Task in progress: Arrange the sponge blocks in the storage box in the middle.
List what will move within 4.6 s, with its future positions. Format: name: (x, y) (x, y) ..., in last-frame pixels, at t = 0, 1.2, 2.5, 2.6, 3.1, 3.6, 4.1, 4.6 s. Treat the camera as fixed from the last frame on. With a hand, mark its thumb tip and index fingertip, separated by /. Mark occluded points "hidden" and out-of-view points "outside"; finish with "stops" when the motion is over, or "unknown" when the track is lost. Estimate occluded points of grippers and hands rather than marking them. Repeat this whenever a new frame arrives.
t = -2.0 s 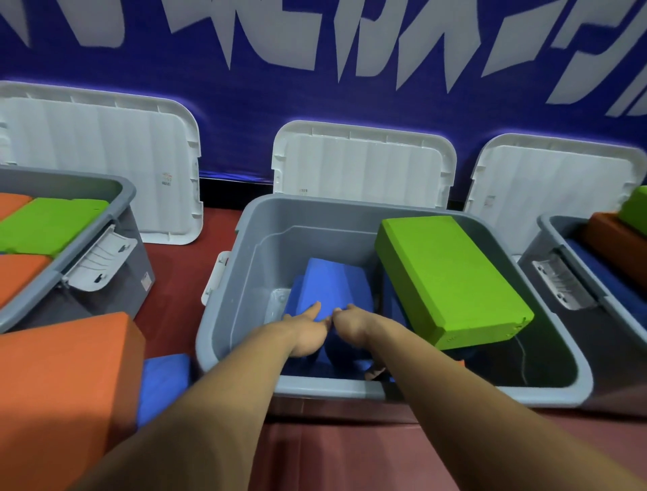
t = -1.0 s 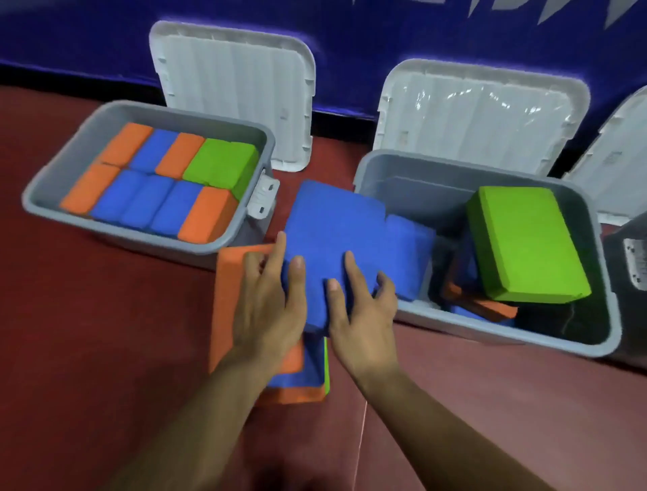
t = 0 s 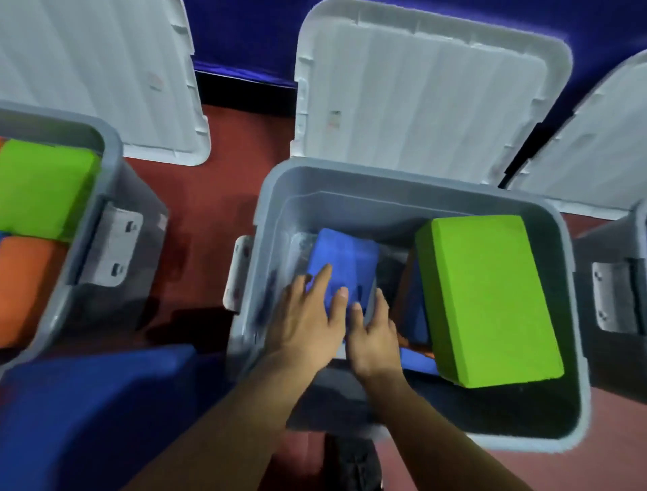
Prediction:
blue sponge block: (344, 268) (338, 255) (316, 233) stops
green sponge block: (490, 299) (490, 299) (490, 299) (490, 299) (475, 285) (449, 276) (382, 346) (316, 326)
left hand: (342, 290)/(327, 260) (317, 237)/(312, 219) (308, 244)/(301, 228) (319, 250)/(306, 231) (536, 290)/(508, 241) (526, 299)/(463, 263) (366, 328)/(358, 307) (285, 283)/(278, 254)
right hand: (356, 306)/(377, 289) (363, 237)/(363, 230) (349, 235)/(359, 220) (366, 242)/(373, 223) (584, 295)/(586, 272) (556, 308)/(542, 289) (450, 326)/(472, 285) (352, 280)/(350, 257)

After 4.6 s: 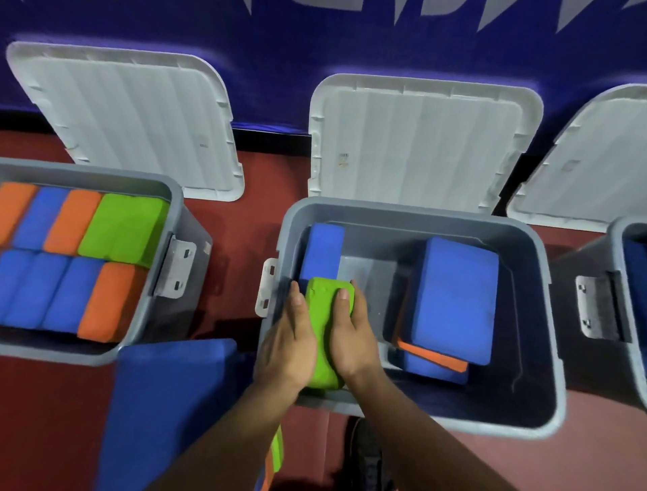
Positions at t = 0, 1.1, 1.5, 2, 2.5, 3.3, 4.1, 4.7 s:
green sponge block: (326, 329) (325, 335) (324, 344) (322, 334) (325, 335) (326, 330) (336, 330) (336, 330)
blue sponge block: (455, 299) (455, 299) (455, 299) (455, 299) (455, 299) (455, 299) (448, 287) (383, 271)
left hand: (297, 292)/(293, 272) (312, 294)/(296, 272) (309, 291)/(298, 274) (304, 288)/(300, 276) (304, 288)/(305, 280) (314, 287)/(296, 277) (462, 300)/(426, 281) (381, 253)/(359, 239)
right hand: (346, 290)/(347, 273) (339, 291)/(346, 272) (329, 277)/(337, 269) (331, 272)/(330, 267) (334, 272)/(334, 270) (384, 277)/(389, 271) (499, 301)/(488, 296) (405, 249)/(403, 243)

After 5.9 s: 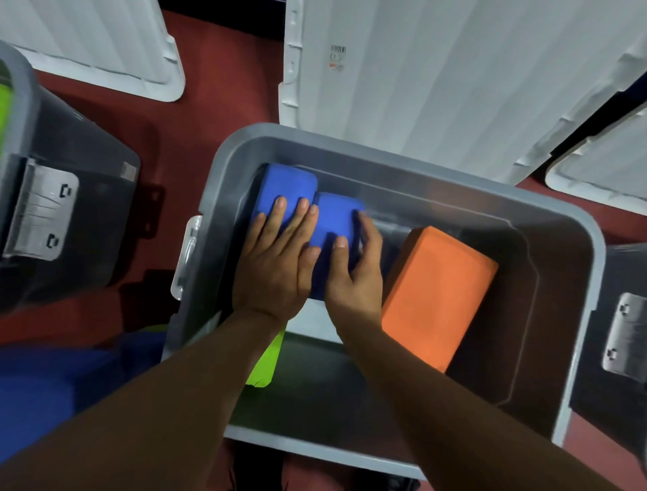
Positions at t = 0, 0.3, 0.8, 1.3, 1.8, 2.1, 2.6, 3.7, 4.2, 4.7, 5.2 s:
blue sponge block: (334, 233) (338, 235) (347, 229) (343, 231) (343, 236) (343, 236) (343, 236) (343, 236) (343, 236) (335, 229) (344, 224)
orange sponge block: (437, 296) (437, 296) (437, 296) (437, 296) (431, 291) (422, 281) (435, 331) (314, 322) (318, 354) stops
left hand: (309, 238)/(306, 205) (311, 239)/(308, 204) (312, 243)/(307, 203) (318, 244)/(310, 206) (444, 304)/(431, 266) (428, 336)/(413, 300) (456, 370)/(442, 305) (294, 314)/(291, 267) (303, 279)/(284, 235) (295, 275)/(280, 233) (291, 273)/(277, 231)
right hand: (340, 238)/(358, 213) (331, 221)/(368, 201) (349, 214)/(377, 201) (350, 211)/(391, 193) (470, 309)/(489, 301) (462, 329)/(468, 323) (517, 335)/(508, 309) (324, 309)/(360, 283) (352, 263)/(391, 248) (331, 252)/(356, 232) (317, 244)/(338, 208)

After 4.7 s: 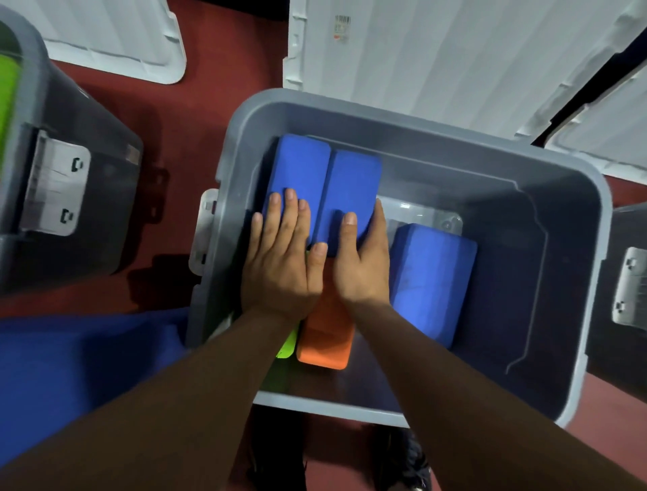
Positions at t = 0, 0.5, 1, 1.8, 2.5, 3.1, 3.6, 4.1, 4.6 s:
blue sponge block: (66, 380) (66, 380) (66, 380) (66, 380) (66, 380) (66, 380) (66, 380) (66, 380) (174, 354)
blue sponge block: (433, 283) (433, 283) (433, 283) (419, 265) (440, 233) (394, 210) (406, 210) (416, 227) (416, 227)
left hand: (316, 238)/(297, 200) (313, 236)/(294, 198) (372, 238)/(343, 203) (421, 288)/(403, 269) (446, 212)/(425, 196) (400, 216)/(379, 182) (400, 218)/(381, 181) (244, 280)/(227, 235) outside
right hand: (351, 214)/(370, 198) (335, 207)/(355, 171) (432, 245)/(454, 227) (473, 282)/(465, 279) (472, 208)/(480, 195) (426, 183)/(433, 173) (432, 182)/(442, 170) (317, 261)/(336, 230) (68, 411)/(125, 338)

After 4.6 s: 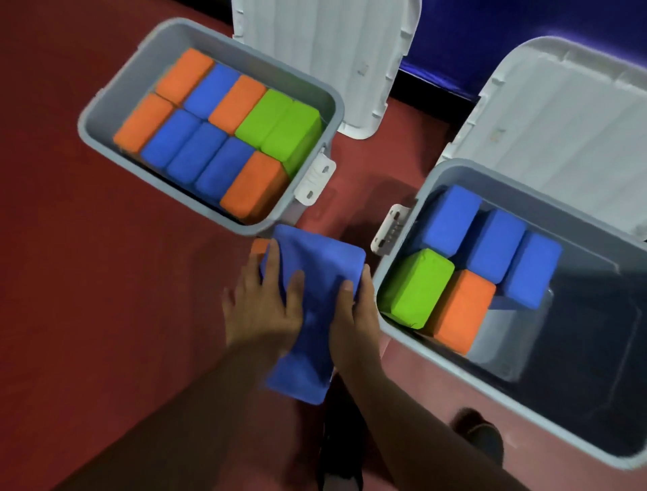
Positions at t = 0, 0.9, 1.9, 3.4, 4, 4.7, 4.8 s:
blue sponge block: (313, 309) outside (494, 326) (521, 311) (521, 311) (525, 319) (525, 317)
green sponge block: (416, 289) (416, 289) (416, 289) (416, 289) (416, 289) (448, 283) (443, 281)
left hand: (300, 273)/(272, 241) outside (497, 302)/(475, 272) (480, 274)/(472, 239) (491, 277)/(481, 243) (466, 276)/(457, 243) (460, 285)/(449, 253)
right hand: (347, 281)/(363, 261) outside (531, 306)/(544, 301) (505, 273)/(512, 257) (511, 274)/(528, 259) (529, 286)/(544, 276) (528, 300)/(552, 289)

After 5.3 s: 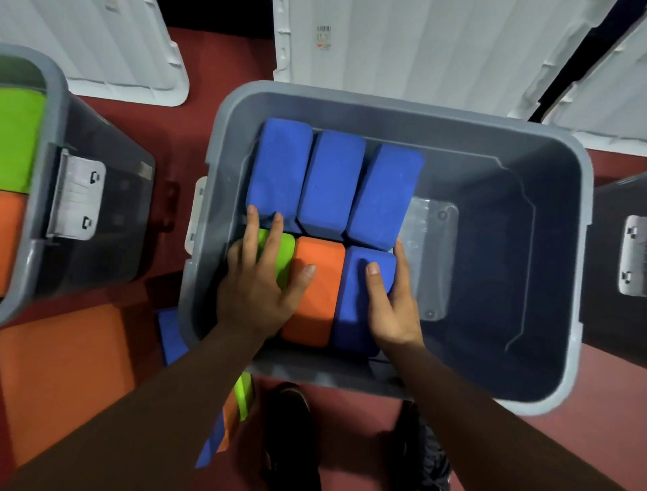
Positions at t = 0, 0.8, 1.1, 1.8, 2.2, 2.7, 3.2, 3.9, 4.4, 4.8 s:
green sponge block: (276, 258) (267, 301) (263, 272) stops
orange sponge block: (71, 375) (71, 375) (71, 375) (71, 375) (71, 375) (107, 379) (165, 244) (496, 287) (430, 206) (421, 200)
left hand: (309, 265)/(278, 218) (306, 228)/(278, 191) (304, 233)/(281, 192) (305, 230)/(285, 192) (171, 270)/(136, 213) (12, 442)/outside (113, 306)/(72, 252) (550, 249)/(488, 235) (444, 195)/(416, 156) (421, 198)/(405, 166)
right hand: (374, 266)/(397, 236) (364, 227)/(395, 200) (365, 210)/(396, 181) (333, 231)/(357, 195) (209, 277)/(229, 222) (66, 443)/(104, 371) (152, 349)/(180, 275) (610, 267)/(594, 228) (476, 179)/(487, 165) (462, 167)/(469, 153)

